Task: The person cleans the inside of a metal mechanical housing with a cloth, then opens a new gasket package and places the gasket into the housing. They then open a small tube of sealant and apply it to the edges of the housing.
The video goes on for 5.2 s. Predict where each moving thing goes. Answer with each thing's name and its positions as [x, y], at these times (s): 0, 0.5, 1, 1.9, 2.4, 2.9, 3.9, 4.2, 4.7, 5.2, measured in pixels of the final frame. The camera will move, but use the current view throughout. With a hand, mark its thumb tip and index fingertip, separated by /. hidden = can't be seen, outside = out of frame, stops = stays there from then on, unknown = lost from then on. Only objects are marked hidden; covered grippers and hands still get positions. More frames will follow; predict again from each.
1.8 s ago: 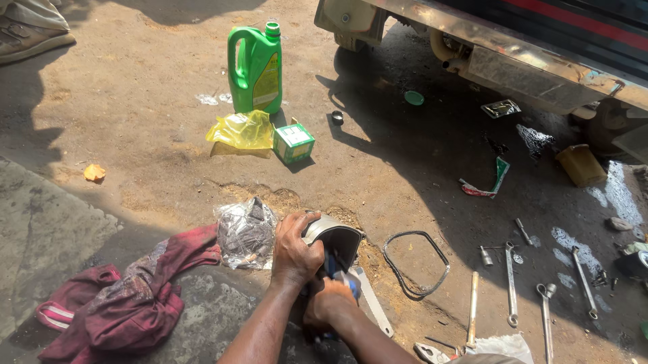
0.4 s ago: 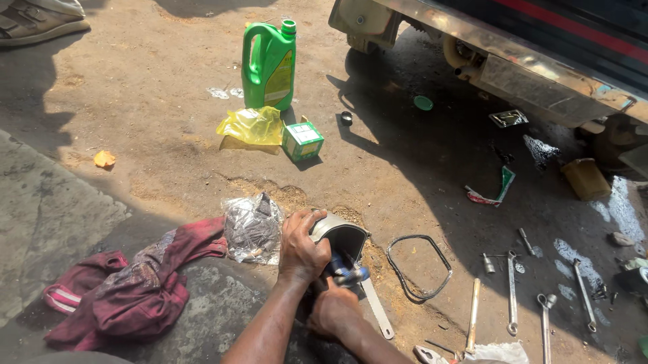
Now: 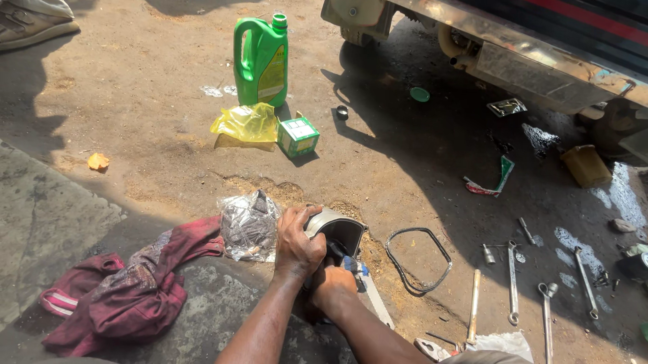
grey metal housing cover: [336, 243] [332, 244] [323, 242] [329, 251] [332, 246] [335, 248] [333, 248] [335, 246] [336, 248] [338, 252]
blue striped cloth: [346, 263] [337, 270] [327, 260] [328, 289] [342, 248] [347, 243] [348, 247] [350, 247] [345, 253] [347, 257]
left hand: [316, 235]/[318, 209] [309, 232]/[309, 208] [296, 224]/[298, 202] [309, 222]/[309, 209] [307, 226]/[310, 213] [307, 226]/[308, 211] [310, 231]/[313, 215] [314, 226]/[316, 209] [312, 231]/[316, 214] [317, 231]/[322, 215]
right hand: [316, 292]/[320, 279] [321, 301]/[316, 265] [319, 283]/[308, 255] [338, 276]/[344, 275] [318, 265]/[325, 233] [322, 274]/[326, 239] [325, 272]/[331, 237] [327, 262]/[329, 250] [325, 278]/[328, 240] [330, 283]/[320, 257]

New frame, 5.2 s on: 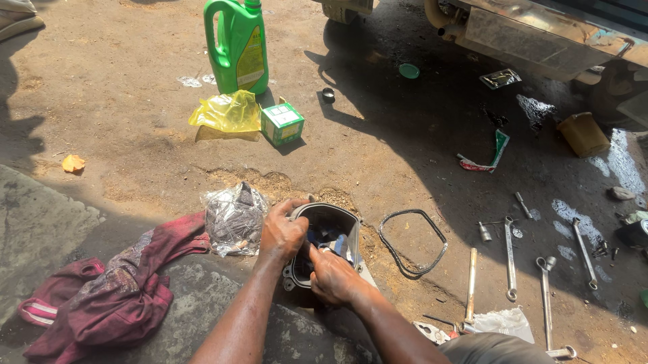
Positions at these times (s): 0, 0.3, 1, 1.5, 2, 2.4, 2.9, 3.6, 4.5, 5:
grey metal housing cover: [323, 241] [320, 240] [326, 244] [326, 244] [328, 247] [328, 250] [326, 248] [322, 242] [333, 247] [338, 247]
blue striped cloth: [334, 246] [330, 237] [330, 241] [328, 258] [338, 266] [433, 251] [351, 246] [326, 258] [341, 248] [350, 256]
left hand: [300, 221]/[306, 204] [296, 222]/[302, 206] [301, 225]/[311, 206] [300, 225]/[308, 205] [306, 229]/[313, 210] [306, 226]/[312, 208] [313, 225]/[314, 205] [309, 200]/[306, 208] [314, 204]/[322, 206] [319, 203]/[326, 206]
right hand: [318, 273]/[307, 247] [311, 263]/[311, 259] [305, 280]/[312, 278] [292, 282]/[280, 265] [310, 296]/[313, 287] [449, 239]/[430, 231] [334, 279]/[331, 267] [331, 221]/[328, 221] [312, 247]/[317, 235] [318, 242]/[318, 239]

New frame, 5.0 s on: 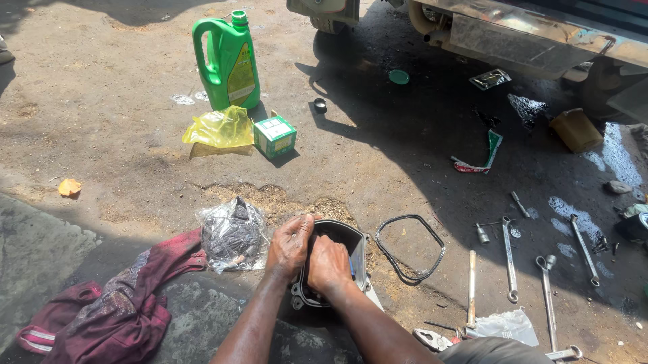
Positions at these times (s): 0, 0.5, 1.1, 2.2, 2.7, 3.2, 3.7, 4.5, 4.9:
blue striped cloth: [346, 269] [324, 250] [316, 267] [319, 276] [333, 251] [335, 276] [329, 282] [328, 266] [328, 259]
right hand: [313, 256]/[313, 253] [307, 270]/[307, 258] [316, 292]/[305, 282] [319, 266]/[317, 266] [318, 270]/[321, 265] [341, 253]/[344, 250] [327, 277]/[332, 273] [329, 286]/[334, 283] [327, 279]/[334, 262]

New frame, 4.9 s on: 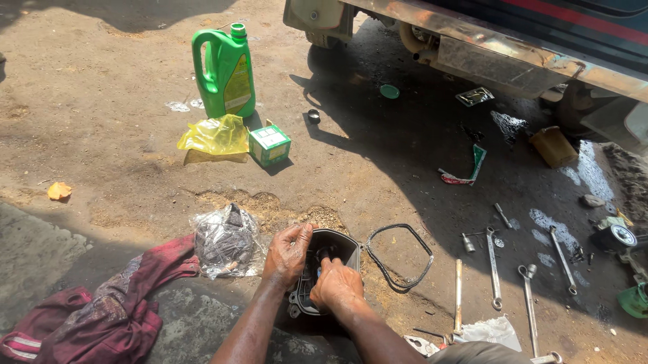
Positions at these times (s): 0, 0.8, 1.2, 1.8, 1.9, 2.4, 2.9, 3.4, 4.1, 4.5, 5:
blue striped cloth: [323, 263] [324, 256] [352, 284] [389, 257] [351, 265] [343, 267] [351, 267] [353, 270] [318, 293] [330, 287] [359, 275]
left hand: [311, 225]/[319, 228] [303, 220]/[314, 226] [305, 219]/[314, 223] [305, 224]/[316, 229] [308, 223]/[318, 226] [312, 223]/[319, 228] [315, 226]/[320, 228] [316, 228]/[322, 228] [315, 227]/[321, 228] [329, 234]/[326, 233] [331, 236]/[330, 232]
right hand: [322, 283]/[328, 266] [323, 270]/[332, 260] [315, 280]/[310, 278] [339, 250]/[350, 247] [307, 281]/[315, 282] [310, 302]/[316, 303] [335, 301]/[333, 284] [333, 323]/[340, 310] [336, 336]/[312, 306] [341, 304]/[335, 286] [348, 293]/[352, 286]

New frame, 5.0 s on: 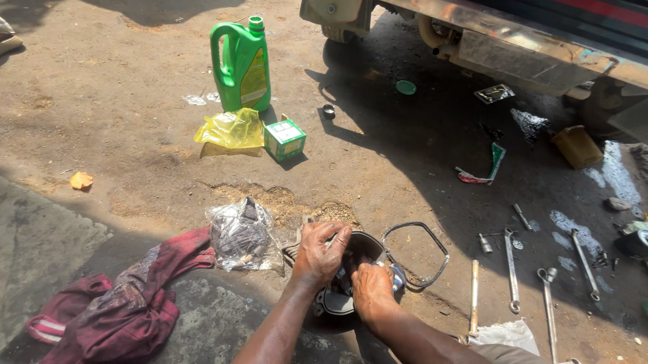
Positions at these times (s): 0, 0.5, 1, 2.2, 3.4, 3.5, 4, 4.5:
grey metal housing cover: [344, 271] [340, 262] [342, 266] [385, 269] [385, 269] [385, 269] [385, 269] [346, 272]
blue striped cloth: [375, 273] [345, 298] [433, 278] [397, 251] [363, 203] [372, 223] [457, 241] [397, 261]
left hand: [350, 232]/[348, 228] [343, 228]/[341, 231] [336, 224]/[340, 225] [407, 247]/[390, 185] [352, 169]/[376, 186] [351, 186]/[381, 187] [365, 258]/[361, 262] [324, 267]/[301, 235]
right hand: [363, 290]/[367, 283] [354, 264]/[341, 258] [369, 271]/[374, 270] [410, 205]/[390, 238] [409, 209]/[390, 204] [408, 213]/[379, 220] [509, 197]/[489, 212] [351, 272]/[360, 242]

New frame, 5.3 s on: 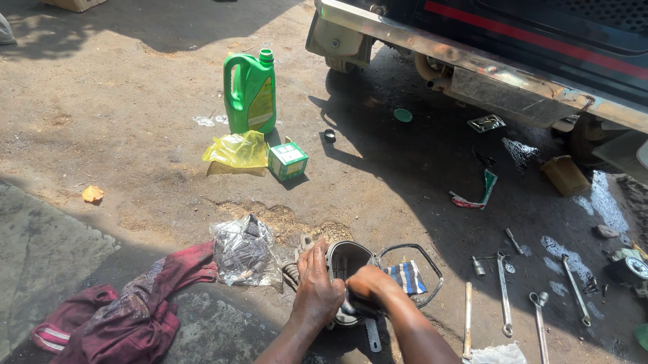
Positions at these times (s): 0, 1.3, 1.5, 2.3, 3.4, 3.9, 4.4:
grey metal housing cover: [346, 279] [360, 280] [354, 279] [370, 280] stops
blue striped cloth: [399, 279] [401, 279] [400, 280] [529, 346] [385, 355] stops
flat metal blade: [373, 334] [373, 334] [373, 334] [373, 334] [379, 320] [443, 233] [370, 274]
green gasket package: hidden hidden hidden hidden hidden [300, 167] [345, 218]
left hand: [334, 282]/[322, 241] [338, 282]/[332, 240] [331, 280]/[324, 241] [214, 225]/[206, 210] [270, 211]/[264, 205] [242, 203]/[237, 202] [299, 196]/[302, 197]
right hand: [348, 287]/[367, 279] [352, 274]/[357, 264] [342, 294]/[349, 286] [494, 315]/[482, 312] [383, 317]/[389, 317] [429, 233]/[423, 228] [361, 258]/[362, 246]

